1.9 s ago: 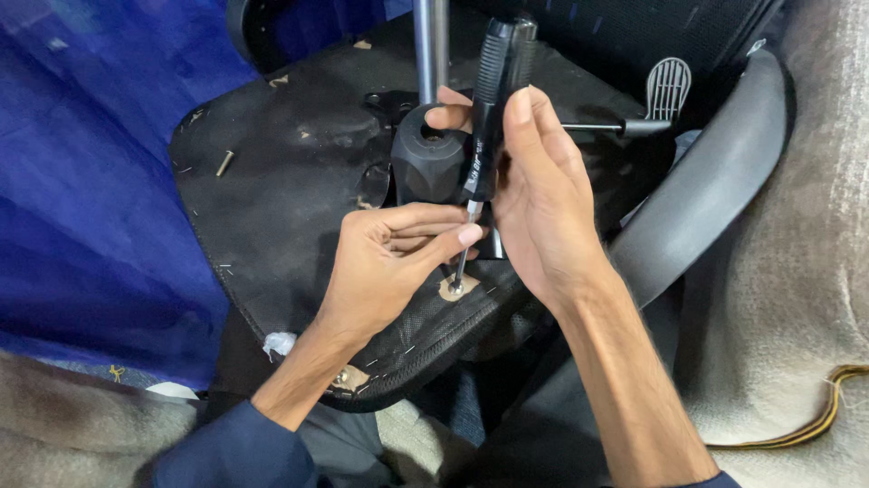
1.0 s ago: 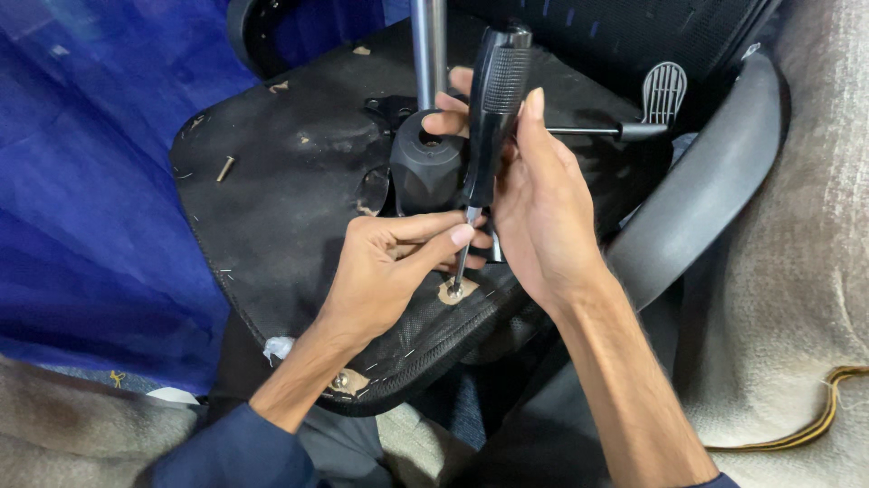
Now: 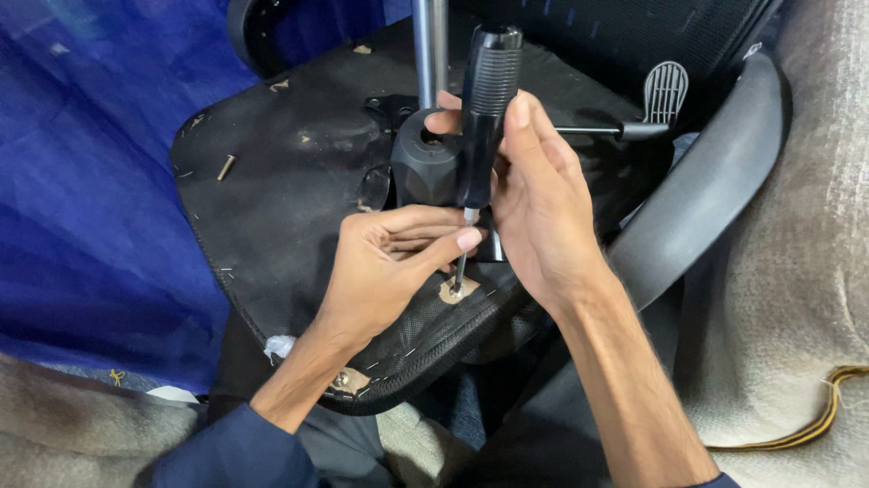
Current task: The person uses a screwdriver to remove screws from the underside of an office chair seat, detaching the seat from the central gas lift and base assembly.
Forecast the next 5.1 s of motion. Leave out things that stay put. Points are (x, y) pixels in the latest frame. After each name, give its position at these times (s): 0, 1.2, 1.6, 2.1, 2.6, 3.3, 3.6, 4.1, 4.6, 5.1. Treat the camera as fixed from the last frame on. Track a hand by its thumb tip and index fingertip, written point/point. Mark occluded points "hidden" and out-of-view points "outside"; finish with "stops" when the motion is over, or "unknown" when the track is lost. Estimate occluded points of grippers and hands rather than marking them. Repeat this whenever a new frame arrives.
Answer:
right hand: (524, 104)/(458, 104) (521, 103)/(449, 92) (511, 109)/(473, 102) (527, 106)/(479, 78) (539, 101)/(453, 87) (520, 114)/(476, 87) (529, 103)/(456, 75) (531, 102)/(457, 90) (517, 99)/(452, 98) (515, 111)/(466, 101)

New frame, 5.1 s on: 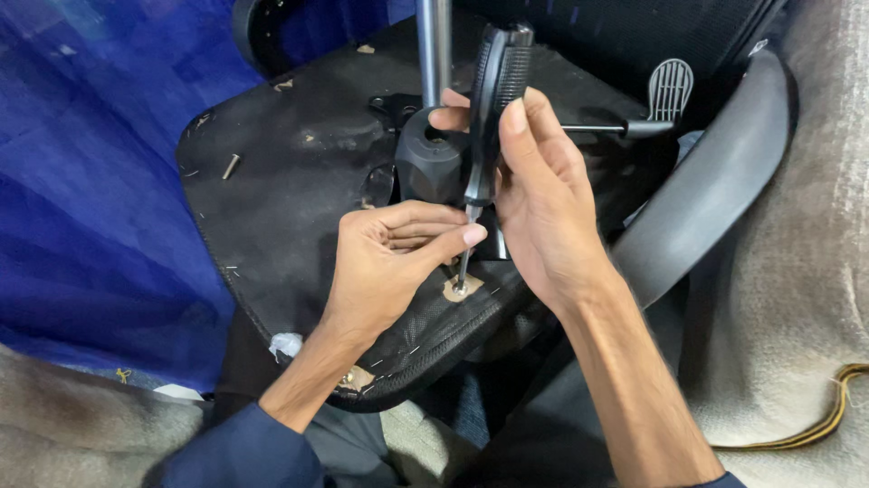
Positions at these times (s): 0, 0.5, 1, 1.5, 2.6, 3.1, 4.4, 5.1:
black-handled screwdriver: (486, 144) (489, 145) (488, 144) (490, 146) (484, 146) (487, 146) (510, 136) (496, 144)
right hand: (521, 110)/(471, 99) (524, 106)/(475, 92) (520, 108)/(481, 76) (537, 100)/(471, 92) (468, 123)/(479, 66) (488, 112)/(485, 63) (513, 94)/(518, 32) (499, 111)/(501, 56)

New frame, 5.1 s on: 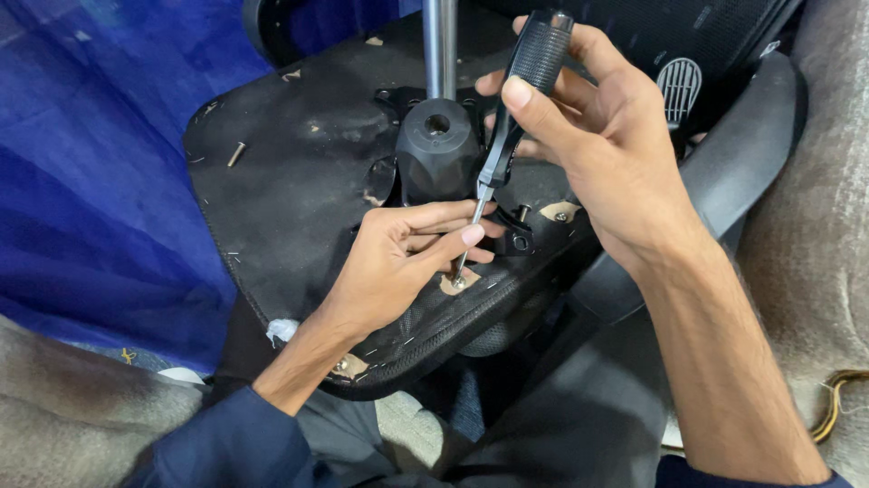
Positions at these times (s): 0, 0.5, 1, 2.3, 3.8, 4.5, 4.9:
black-handled screwdriver: (508, 129) (498, 133) (487, 137) (496, 135) (537, 100) (515, 125) (491, 127)
left hand: (471, 229)/(489, 204) (473, 231)/(489, 206) (479, 242)/(480, 219) (475, 217)/(493, 218) (472, 291)/(483, 218) (468, 280)/(479, 217) (467, 210)/(488, 193)
right hand: (513, 92)/(517, 37) (506, 107)/(507, 26) (510, 96)/(493, 41) (527, 73)/(512, 21) (543, 39)/(548, 0) (505, 87)/(524, 30) (500, 105)/(501, 39)

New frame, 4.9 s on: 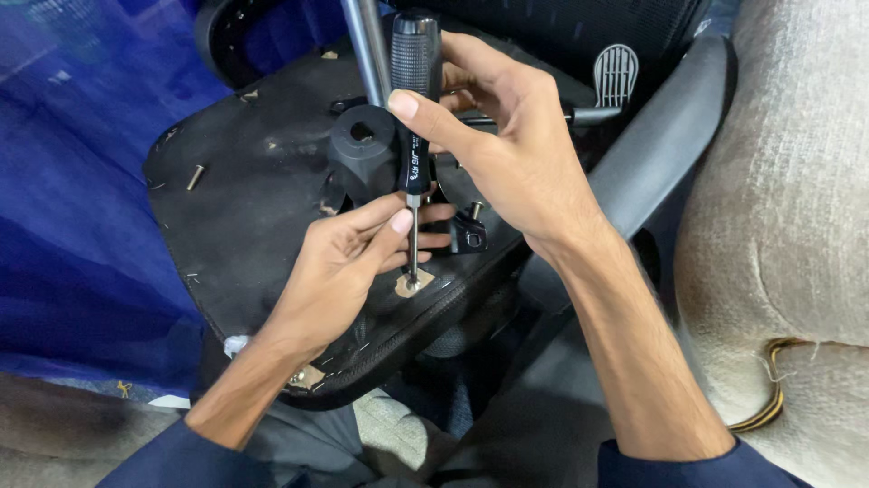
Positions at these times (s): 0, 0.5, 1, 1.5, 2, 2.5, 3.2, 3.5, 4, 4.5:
black-handled screwdriver: (414, 138) (417, 139) (424, 138) (426, 145) (421, 140) (423, 142) (431, 144) (427, 142) stops
left hand: (404, 220)/(429, 201) (412, 222)/(420, 209) (419, 225)/(433, 211) (418, 228)/(432, 213) (418, 227)/(443, 225) (415, 227)/(443, 215) (419, 228)/(438, 214) (416, 226)/(442, 215) (422, 234)/(441, 220) (414, 226)/(441, 217)
right hand: (405, 118)/(407, 55) (408, 107)/(401, 72) (415, 100)/(406, 91) (422, 91)/(400, 79) (440, 91)/(418, 70) (440, 87)/(413, 66) (433, 91)/(401, 76) (440, 86)/(417, 69) (434, 89)/(421, 61) (425, 90)/(412, 54)

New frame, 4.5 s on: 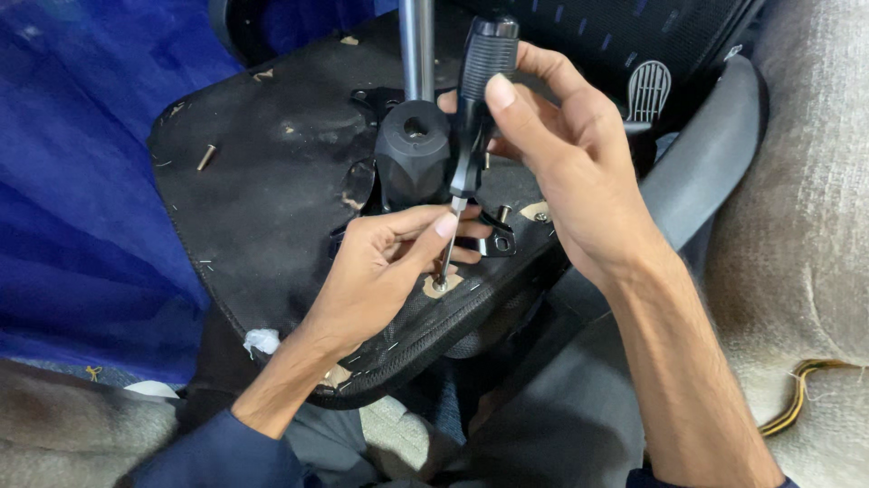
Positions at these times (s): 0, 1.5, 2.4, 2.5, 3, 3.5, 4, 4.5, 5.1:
left hand: (449, 224)/(473, 216) (450, 228)/(455, 208) (452, 226)/(451, 209) (450, 224)/(455, 207) (450, 219)/(462, 207) (459, 226)/(471, 222) (467, 225)/(488, 217) stops
right hand: (492, 86)/(473, 47) (481, 107)/(474, 58) (471, 114)/(462, 66) (485, 105)/(466, 59) (484, 107)/(460, 76) (497, 110)/(465, 81) (511, 103)/(472, 86) (504, 114)/(483, 84) (513, 103)/(476, 92)

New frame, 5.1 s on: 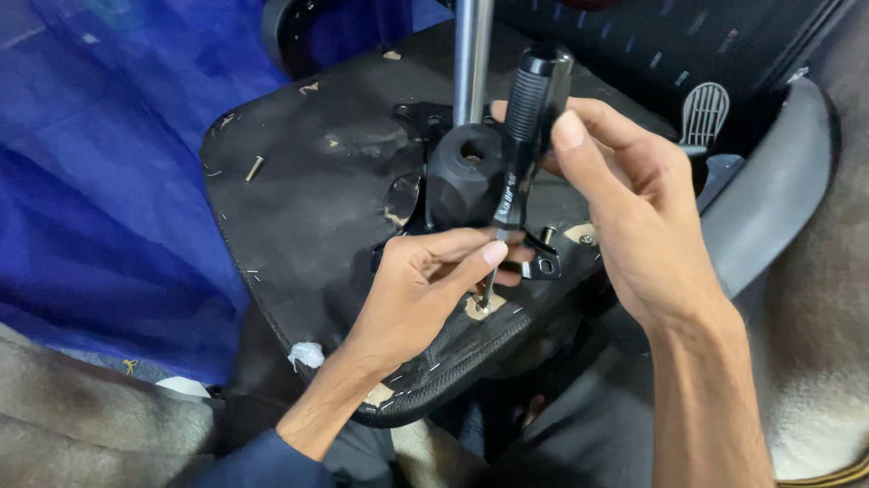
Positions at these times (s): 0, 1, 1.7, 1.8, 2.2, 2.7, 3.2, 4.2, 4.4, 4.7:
right hand: (560, 134)/(520, 119) (527, 156)/(516, 133) (537, 153)/(537, 97) (549, 134)/(524, 99) (541, 149)/(531, 109) (534, 151)/(528, 105) (544, 152)/(532, 109) (544, 145)/(536, 98) (567, 129)/(534, 100) (557, 131)/(536, 91)

